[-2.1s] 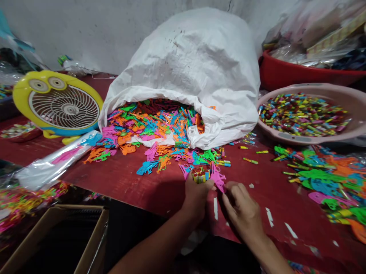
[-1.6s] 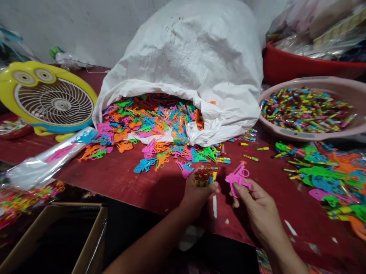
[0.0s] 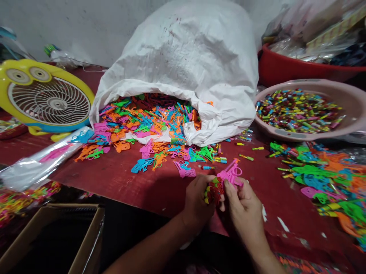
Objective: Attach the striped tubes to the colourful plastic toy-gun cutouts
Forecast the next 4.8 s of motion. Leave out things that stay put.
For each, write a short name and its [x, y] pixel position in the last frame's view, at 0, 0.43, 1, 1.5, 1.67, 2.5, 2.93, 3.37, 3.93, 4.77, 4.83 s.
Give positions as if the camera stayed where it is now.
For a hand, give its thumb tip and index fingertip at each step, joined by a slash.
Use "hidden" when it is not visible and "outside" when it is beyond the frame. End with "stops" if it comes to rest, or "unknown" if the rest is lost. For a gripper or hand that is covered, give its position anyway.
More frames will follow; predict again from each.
bundle of striped tubes: [214, 191] [179, 175] [172, 174] [176, 173] [184, 172] [201, 176] [204, 180] [207, 184] [212, 191] [173, 176] [176, 175]
pink toy-gun cutouts: [231, 175] [259, 164] [287, 153] stops
orange and pink toy-gun cutouts: hidden hidden hidden [198, 164] [206, 171] [234, 181] [230, 184] [238, 186] [234, 185] [309, 168] [316, 167]
left hand: [220, 195]/[219, 184] [196, 175]/[190, 174] [186, 171]/[180, 174] [188, 173]/[182, 169] [199, 174]/[195, 171] [215, 184]/[211, 184] [218, 189]/[210, 186] [217, 189]/[210, 188] [214, 193]/[215, 192] [189, 174]/[184, 177] [190, 174]/[185, 177]

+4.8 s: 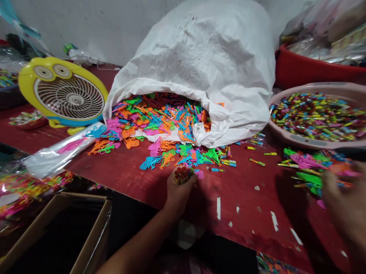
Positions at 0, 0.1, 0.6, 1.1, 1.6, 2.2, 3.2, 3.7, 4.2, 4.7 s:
bundle of striped tubes: [182, 175] [185, 175] [185, 173] [187, 173] [188, 173] [196, 171] [208, 173] [212, 177] [214, 182] [215, 185]
orange and pink toy-gun cutouts: [334, 179] [342, 178] [342, 178] [342, 178] [342, 178] [342, 178] hidden hidden hidden hidden
blue and green toy-gun cutouts: hidden hidden hidden hidden hidden [224, 173] [250, 182] [249, 185] [253, 190] [247, 191]
left hand: [198, 175]/[192, 177] [199, 175]/[194, 177] [200, 174]/[193, 175] [202, 173]/[193, 176] [201, 174]/[194, 174] [211, 174]/[205, 175] [227, 178]/[226, 181] [230, 183]/[222, 185] [231, 188]/[220, 186] [225, 188]/[218, 187]

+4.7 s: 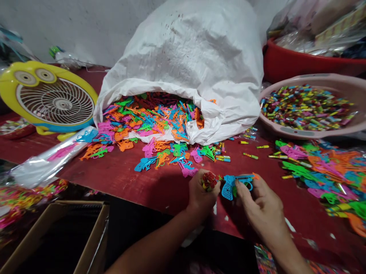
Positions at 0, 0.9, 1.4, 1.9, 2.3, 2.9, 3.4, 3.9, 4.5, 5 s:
bundle of striped tubes: [209, 181] [217, 188] [213, 184] [190, 169] [189, 171] [194, 171] [202, 175] [205, 178] stops
blue and green toy-gun cutouts: [237, 185] [242, 184] [243, 182] [322, 167] stops
green toy-gun cutouts: [208, 153] [208, 153] [208, 153] [208, 153] [208, 153] [214, 175] [238, 179] [234, 179] [234, 180] [243, 176]
left hand: [219, 184]/[213, 183] [217, 189]/[217, 189] [219, 186]/[213, 186] [204, 170]/[196, 177] [204, 171]/[197, 177] [209, 172]/[207, 173] [220, 180]/[212, 180] [227, 186]/[215, 182] [230, 193]/[214, 187] [222, 185]/[214, 181]
right hand: [236, 184]/[239, 192] [239, 180]/[240, 188] [247, 173]/[245, 179] [260, 158]/[257, 155] [217, 162]/[218, 165] [234, 189]/[227, 183] [233, 187]/[230, 185] [231, 184]/[227, 185] [230, 185]/[231, 196] [244, 177]/[243, 188]

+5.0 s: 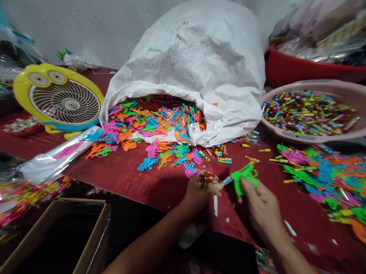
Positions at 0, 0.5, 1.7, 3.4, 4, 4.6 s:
bundle of striped tubes: [208, 180] [195, 175] [207, 177] [180, 171] [176, 170] [208, 176]
green toy-gun cutouts: [244, 178] [305, 169] stops
pink and blue toy-gun cutouts: [194, 157] [194, 157] [240, 178] [325, 173] hidden hidden
pink and blue toy-gun cutouts: [189, 168] [189, 168] [189, 168] [189, 168] [195, 170] [231, 175]
left hand: [224, 186]/[216, 182] [211, 175]/[207, 176] [225, 180]/[219, 181] [192, 168]/[190, 171] [188, 168]/[183, 171] [222, 178]/[217, 180]

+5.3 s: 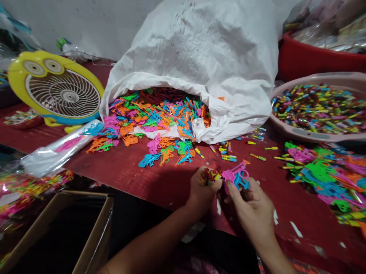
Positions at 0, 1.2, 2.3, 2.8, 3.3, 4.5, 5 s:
bundle of striped tubes: [210, 177] [196, 177] [191, 177] [200, 169] [207, 172] [212, 180] [216, 181]
orange and blue toy-gun cutouts: [185, 158] [185, 158] [194, 160] [225, 175] [235, 181] [236, 179] [245, 176]
left hand: [223, 182]/[215, 180] [209, 174]/[208, 175] [206, 174]/[203, 175] [214, 168]/[211, 173] [224, 174]/[219, 176] [226, 182]/[222, 183] [225, 182]/[225, 178]
right hand: [229, 183]/[231, 185] [238, 157]/[235, 156] [203, 160]/[208, 162] [242, 175]/[236, 178] [239, 187]/[229, 189] [232, 191]/[237, 183] [244, 181]/[245, 178]

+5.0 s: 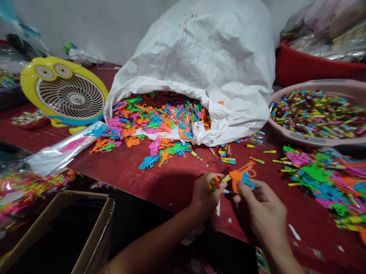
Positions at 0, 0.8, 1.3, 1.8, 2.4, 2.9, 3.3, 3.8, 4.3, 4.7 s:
bundle of striped tubes: [216, 183] [184, 170] [183, 166] [205, 174] [208, 177] [209, 178] [210, 180] [215, 182] [193, 166] [188, 170]
orange and blue toy-gun cutouts: [242, 177] [323, 168] [323, 168] [323, 168] [323, 168] [323, 168] [323, 168] [323, 168] hidden hidden
green and blue toy-gun cutouts: [181, 149] [181, 149] [204, 155] [229, 171] [245, 178] [238, 181] [234, 181] [238, 179] [309, 174] [309, 174]
left hand: [224, 183]/[224, 179] [195, 165]/[194, 163] [193, 163]/[193, 164] [220, 173]/[218, 182] [221, 177]/[219, 180] [223, 180]/[217, 178] [223, 183]/[219, 180] [221, 182]/[221, 180] [206, 166]/[202, 165] [202, 169]/[199, 165]
right hand: [242, 182]/[243, 180] [189, 151]/[183, 144] [209, 166]/[209, 170] [229, 182]/[224, 187] [237, 183]/[235, 189] [232, 186]/[237, 201] [229, 186]/[236, 202] [240, 179]/[242, 197] [252, 188]/[251, 175] [217, 162]/[218, 162]

